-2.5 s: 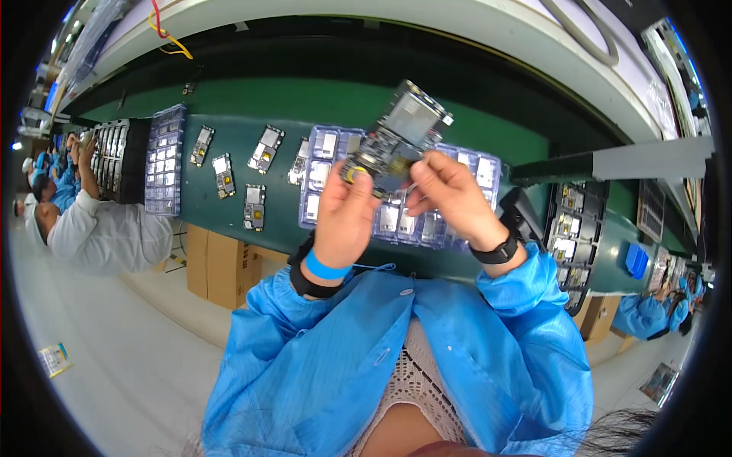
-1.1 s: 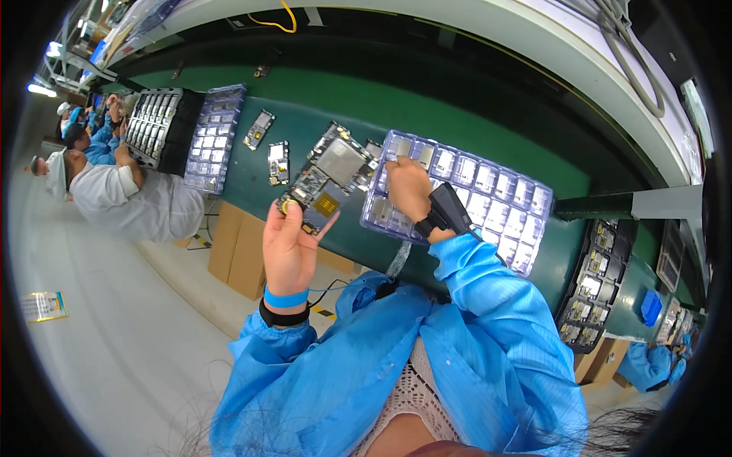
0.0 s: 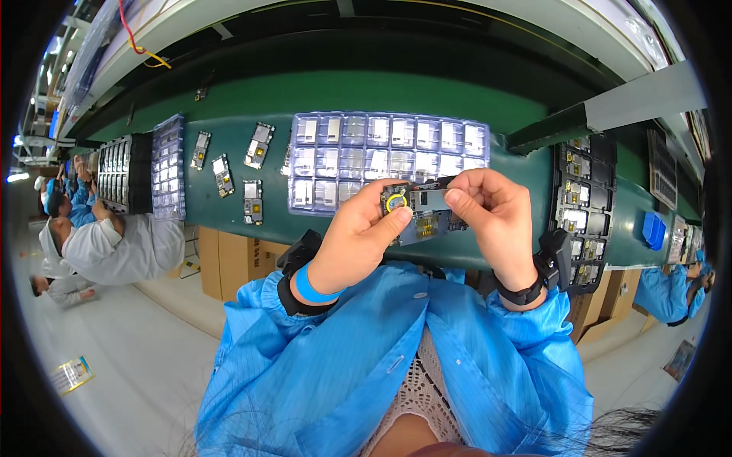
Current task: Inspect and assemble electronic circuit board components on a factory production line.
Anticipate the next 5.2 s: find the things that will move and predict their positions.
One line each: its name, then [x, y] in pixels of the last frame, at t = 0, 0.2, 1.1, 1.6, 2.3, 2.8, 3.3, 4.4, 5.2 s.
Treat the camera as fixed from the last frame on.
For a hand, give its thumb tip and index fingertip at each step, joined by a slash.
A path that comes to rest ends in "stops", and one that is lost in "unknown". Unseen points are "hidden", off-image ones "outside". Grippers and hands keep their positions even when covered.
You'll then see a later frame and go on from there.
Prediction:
circuit board with coin cell: [426, 211] [437, 210] [448, 202] [458, 195] [469, 202] [486, 207] [554, 219] [591, 226] [591, 227]
small metal shield cover: [430, 200] [437, 201] [445, 204] [445, 204] [447, 206] [461, 202] [511, 204] hidden hidden
left hand: [410, 214]/[416, 190] [418, 215]/[426, 193] [429, 217]/[430, 198] [431, 211]/[429, 200] [433, 212]/[431, 202] [450, 207]/[444, 193] [502, 213]/[499, 197] unknown
right hand: [450, 196]/[451, 195] [457, 199]/[459, 199] [459, 200]/[468, 195] [462, 203]/[474, 201] [463, 203]/[490, 173] [477, 213]/[492, 187] [533, 220]/[531, 200] [594, 231]/[603, 228] [597, 231]/[606, 230]

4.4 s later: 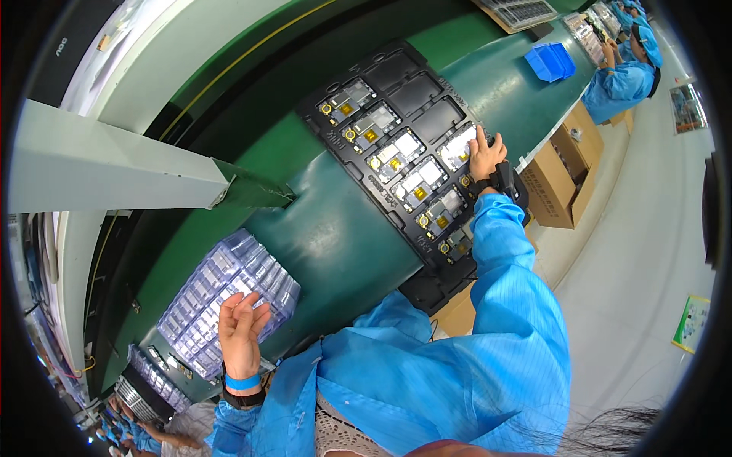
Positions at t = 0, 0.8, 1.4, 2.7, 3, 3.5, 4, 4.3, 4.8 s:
circuit board with coin cell: [460, 149] [462, 148] [455, 150] [325, 243] stops
circuit board with coin cell: [135, 305] [135, 305] [135, 305] [138, 298] [136, 344] [162, 400] [165, 385] [176, 375] [168, 397]
right hand: [471, 145]/[480, 131] [475, 141]/[486, 130] [442, 142]/[460, 124] [231, 298]/[228, 288] [205, 317]/[199, 310] [210, 329]/[206, 327] [263, 344]/[253, 344] [234, 360]/[224, 354] [204, 365]/[198, 360]

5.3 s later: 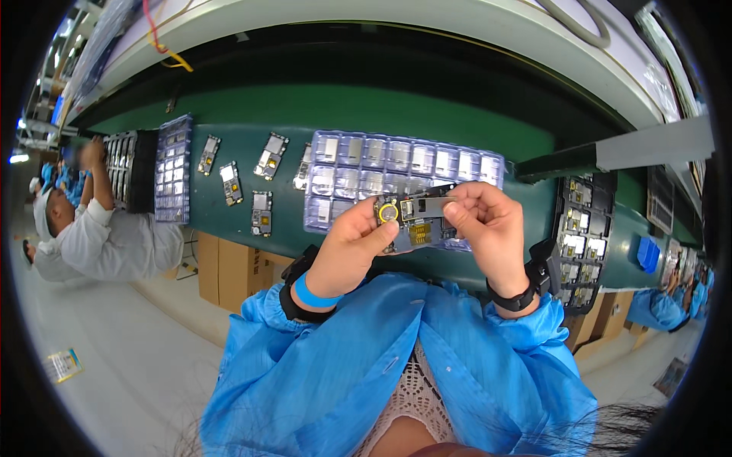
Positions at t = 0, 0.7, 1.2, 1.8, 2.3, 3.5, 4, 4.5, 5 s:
circuit board with coin cell: [421, 218] [465, 213] [464, 208] [489, 200] [499, 204] [597, 246] [612, 241] [607, 231] [596, 229]
small metal shield cover: [430, 207] [450, 212] [449, 210] [451, 216] [450, 217] [519, 236] [545, 226] hidden hidden
left hand: [396, 225]/[409, 207] [431, 227]/[443, 209] [431, 226]/[442, 208] [435, 221]/[430, 216] [437, 222]/[432, 217] [511, 242]/[506, 233] [537, 224]/[529, 222] [493, 197]/[489, 186] [373, 173]/[366, 166]
right hand: [449, 210]/[451, 201] [469, 214]/[471, 207] [465, 210]/[469, 205] [465, 214]/[476, 210] [467, 223]/[484, 224] [528, 243]/[537, 233] [561, 234]/[565, 225] [606, 243]/[607, 242] [601, 235]/[604, 237]

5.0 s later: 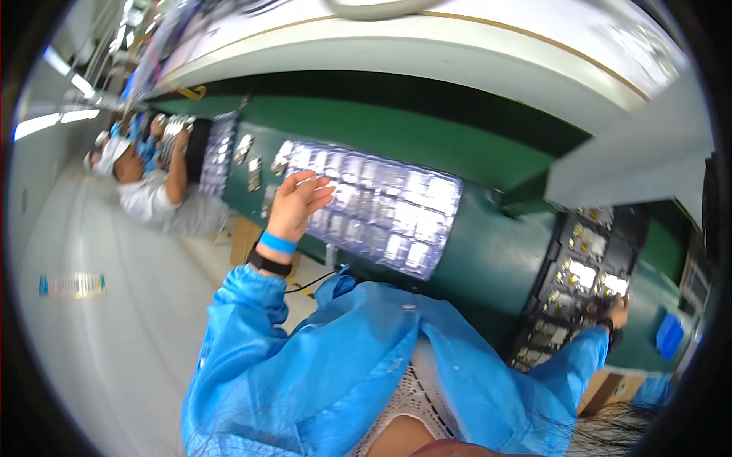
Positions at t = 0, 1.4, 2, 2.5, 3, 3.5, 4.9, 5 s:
circuit board with coin cell: [612, 287] [564, 293] hidden hidden hidden hidden hidden hidden
clear plastic compartment tray: [368, 208] [359, 201] [294, 185] [348, 208] [341, 260] [229, 201] [164, 48] [164, 48]
left hand: [312, 182]/[314, 176] [284, 203]/[289, 193] [224, 211]/[227, 198] [285, 233]/[293, 219] [268, 251]/[292, 234] [186, 215]/[195, 190] [213, 232]/[215, 227] [219, 236]/[222, 231]
right hand: [620, 295]/[625, 298] [461, 253]/[469, 257] [402, 230]/[405, 215] [474, 248]/[482, 239] [498, 308]/[534, 275] [262, 286]/[301, 227] [182, 122]/[188, 125] [227, 118]/[234, 116]

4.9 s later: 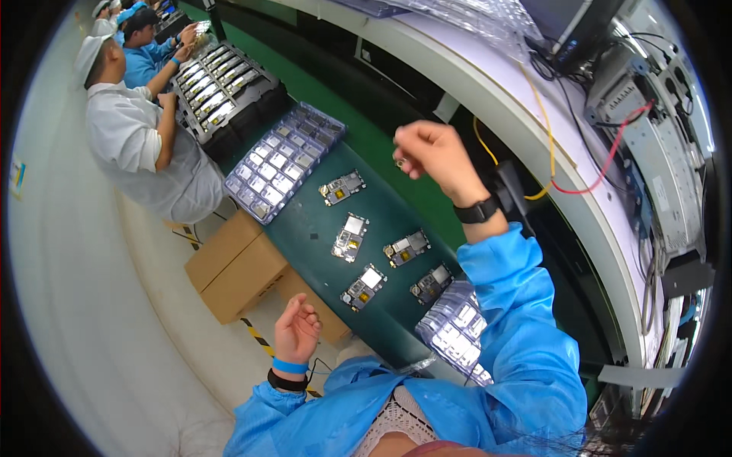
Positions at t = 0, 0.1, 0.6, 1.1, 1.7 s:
circuit board with coin cell: [404, 163] [404, 163] [423, 173] [438, 203] [508, 325]
left hand: [293, 305]/[301, 300] [299, 313]/[307, 307] [312, 340]/[318, 335] [355, 308]/[364, 300] [496, 343]/[502, 295]
right hand: [401, 138]/[400, 149] [399, 161]/[402, 164] [419, 178]/[436, 154] [452, 195]/[458, 186] [549, 339]/[546, 338]

